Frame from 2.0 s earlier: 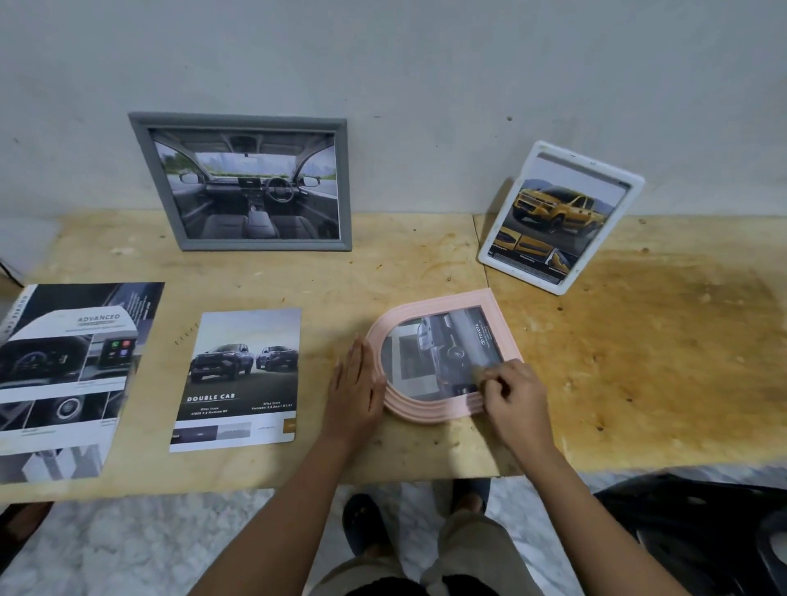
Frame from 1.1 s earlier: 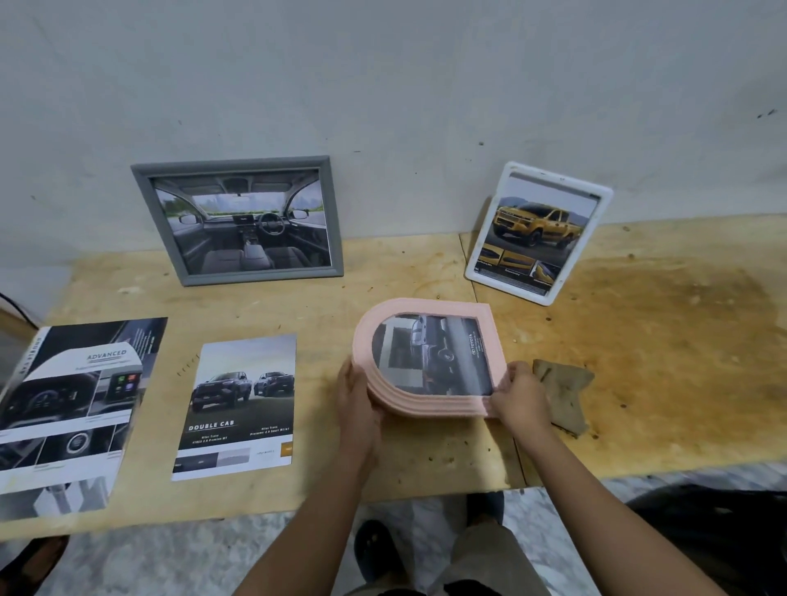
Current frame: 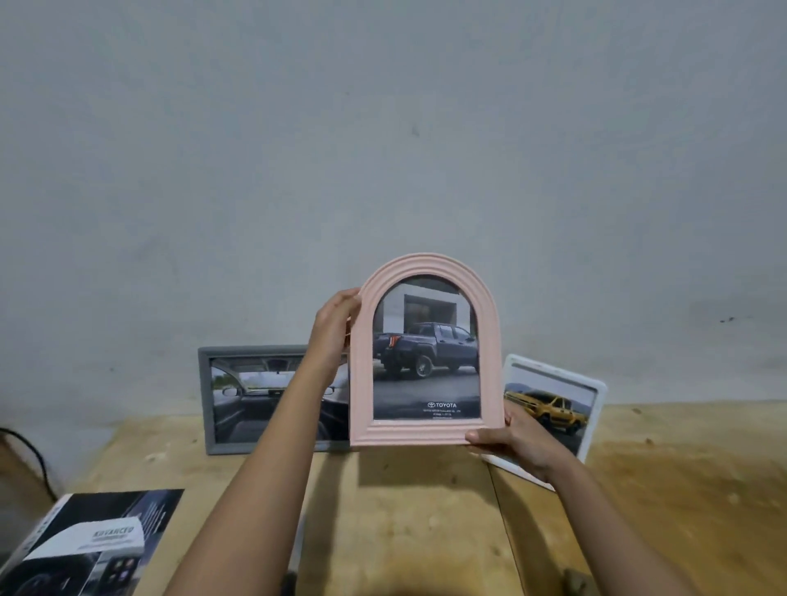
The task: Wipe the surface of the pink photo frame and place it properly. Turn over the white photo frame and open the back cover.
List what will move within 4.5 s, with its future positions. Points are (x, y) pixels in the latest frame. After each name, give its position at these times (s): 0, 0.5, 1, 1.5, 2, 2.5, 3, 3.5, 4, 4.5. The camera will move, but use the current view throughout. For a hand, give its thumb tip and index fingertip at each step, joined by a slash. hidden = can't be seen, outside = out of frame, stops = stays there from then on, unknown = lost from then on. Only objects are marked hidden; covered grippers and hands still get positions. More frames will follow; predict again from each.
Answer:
pink arched photo frame: (425, 351) (434, 361) (414, 409) (418, 400) stops
white photo frame: (551, 418) (551, 418) (551, 418) (551, 418) (551, 418) (551, 418) (544, 418) (525, 452) (455, 568) outside
brown back cover with stand: hidden hidden hidden hidden hidden hidden hidden (539, 443) (456, 565) outside
left hand: (357, 299)/(371, 296) (371, 372)/(382, 370) (359, 423)/(369, 422) (367, 414)/(369, 405) (375, 402)/(367, 389) (495, 349)/(493, 341) (511, 346)/(515, 355) (479, 385)/(479, 385) (390, 484)/(390, 480) (383, 570)/(368, 549)
right hand: (464, 443)/(459, 413) (463, 435)/(479, 391) (443, 466)/(459, 426) (446, 448)/(462, 423) (458, 443)/(465, 412) (592, 488)/(591, 476) (586, 451)/(579, 439) (575, 504)/(562, 492) outside outside

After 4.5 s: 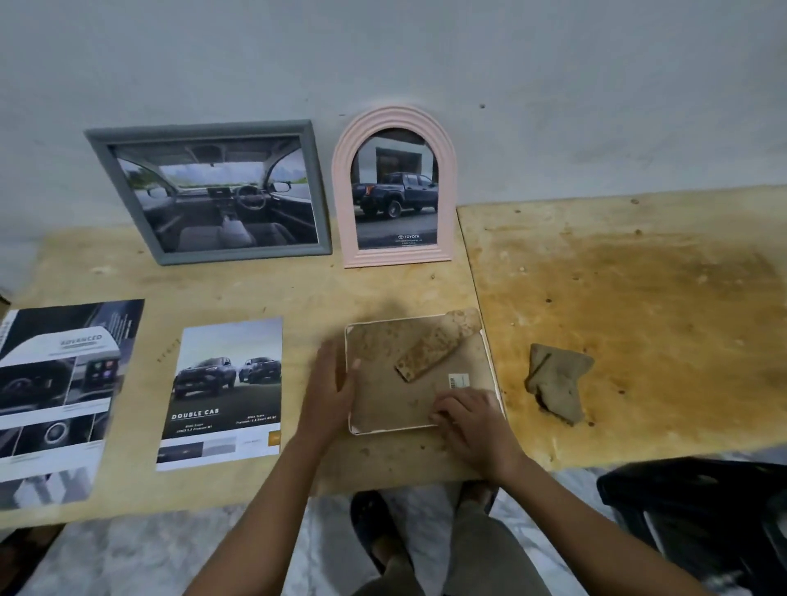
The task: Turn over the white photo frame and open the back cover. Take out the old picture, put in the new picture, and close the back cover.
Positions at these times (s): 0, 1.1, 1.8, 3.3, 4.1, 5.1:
brown back cover with stand: (421, 374) (429, 373) (428, 370) (423, 355) (498, 283) (558, 293)
left hand: (361, 358)/(346, 342) (381, 424)/(343, 389) (386, 427)/(339, 372) stops
right hand: (435, 408)/(437, 413) (357, 348)/(332, 317) (359, 358)/(332, 322) (339, 359)/(323, 330) (583, 291)/(568, 289) (508, 332)/(505, 325)

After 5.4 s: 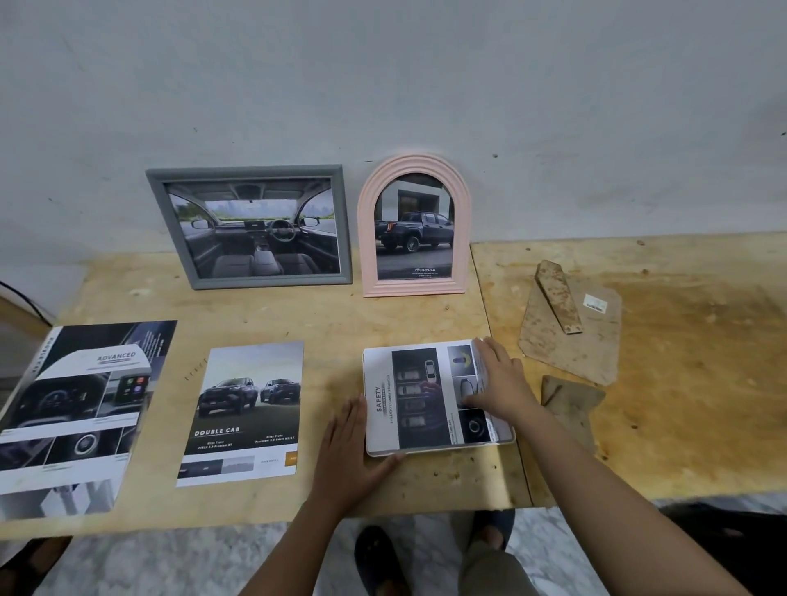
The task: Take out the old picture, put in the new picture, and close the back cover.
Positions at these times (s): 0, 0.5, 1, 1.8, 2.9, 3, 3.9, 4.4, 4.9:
yellow truck / Safety picture: (435, 396) (436, 399) (437, 400) (447, 389) (438, 364) (424, 351) (90, 399) (67, 416) (65, 414)
left hand: (400, 452)/(361, 393) (400, 452)/(363, 394) (400, 454)/(361, 394) (410, 458)/(360, 392) (399, 444)/(359, 410) (393, 424)/(363, 407) (32, 445)/(30, 429) (51, 446)/(51, 400) (100, 433)/(91, 392)
right hand: (460, 397)/(477, 338) (462, 405)/(464, 345) (462, 390)/(468, 345) (491, 354)/(480, 349) (490, 342)/(484, 344) (476, 341)/(471, 341) (138, 433)/(134, 427) (97, 452)/(124, 413) (234, 396)/(296, 386)

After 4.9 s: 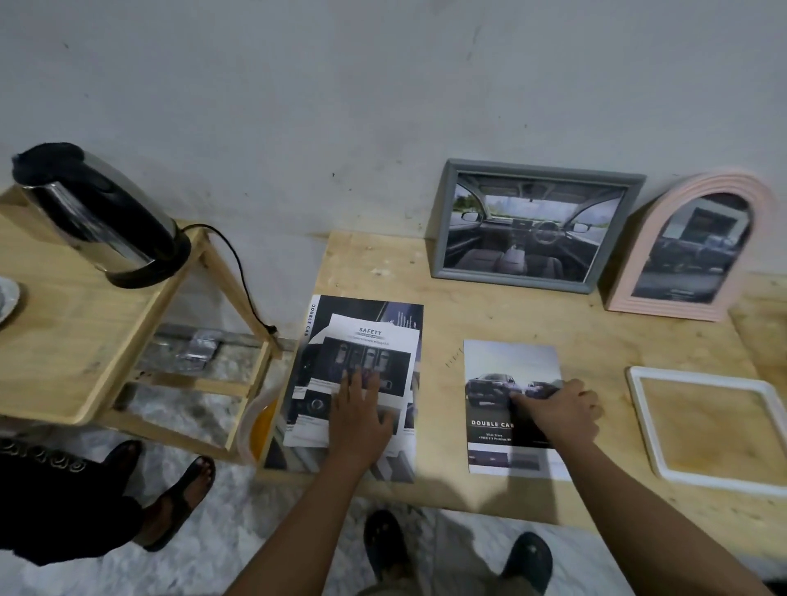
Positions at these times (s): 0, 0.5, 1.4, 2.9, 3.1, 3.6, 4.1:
Double Cab truck picture: (516, 407) (511, 414) (620, 344) (754, 451) (753, 452) (753, 437) (757, 420)
left hand: (387, 405)/(371, 364) (391, 404)/(379, 374) (540, 328)/(554, 353) (713, 439)/(659, 398) (715, 442)/(665, 401) (717, 428)/(649, 398) (697, 413)/(668, 393)
right hand: (510, 392)/(569, 392) (502, 405)/(556, 397) (607, 340)/(646, 300) outside outside outside outside

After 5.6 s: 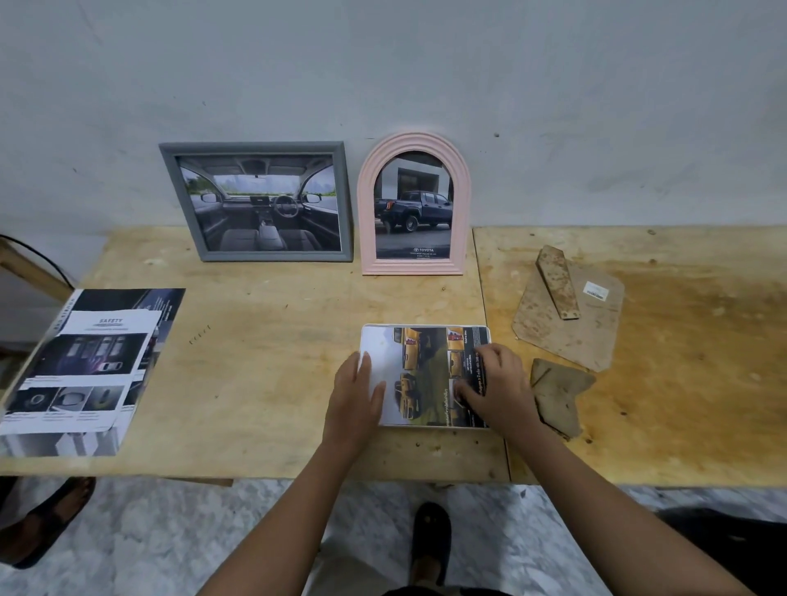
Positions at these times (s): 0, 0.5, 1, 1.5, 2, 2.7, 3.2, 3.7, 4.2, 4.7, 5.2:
brown back cover with stand: (568, 313) (568, 313) (568, 313) (568, 313) (568, 313) (570, 310) (587, 286) (464, 351) (425, 375) stops
left hand: (381, 382)/(366, 357) (408, 399)/(390, 367) (397, 393)/(389, 361) (386, 406)/(385, 392) (422, 333)/(427, 331) (539, 310)/(519, 317) (539, 288)/(525, 275) (401, 315)/(394, 322) (360, 369)/(343, 349) (352, 379)/(353, 363) (366, 392)/(356, 370)
right hand: (457, 382)/(475, 350) (438, 407)/(444, 367) (438, 409)/(443, 369) (431, 404)/(441, 369) (466, 351)/(465, 350) (608, 328)/(617, 337) (587, 323)/(588, 309) (529, 365)/(533, 349) (487, 382)/(489, 371) (489, 400)/(493, 380) (487, 414)/(488, 390)

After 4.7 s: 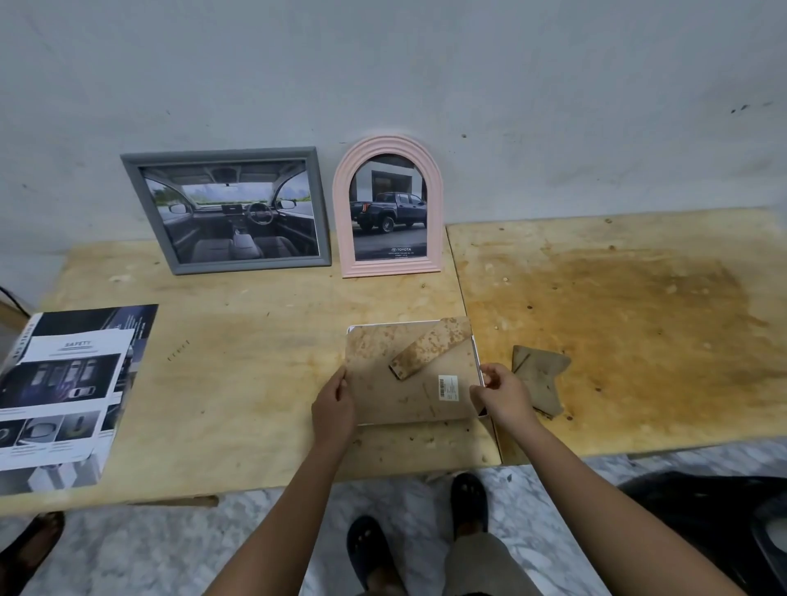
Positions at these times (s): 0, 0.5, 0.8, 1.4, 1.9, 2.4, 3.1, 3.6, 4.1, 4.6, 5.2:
left hand: (342, 381)/(341, 366) (356, 393)/(345, 372) (363, 393)/(352, 383) (369, 391)/(355, 388) (368, 392)/(349, 388) (365, 369)/(351, 378) (358, 369)/(349, 380) (375, 376)/(348, 337) (390, 372)/(362, 333) (404, 389)/(362, 334) (386, 423)/(387, 333)
right hand: (475, 388)/(477, 370) (474, 402)/(474, 380) (464, 407)/(475, 375) (465, 396)/(475, 381) (466, 396)/(483, 380) (462, 380)/(476, 355) (463, 387)/(477, 359) (455, 372)/(471, 348) (432, 377)/(448, 342) (427, 393)/(452, 340) (441, 431)/(433, 344)

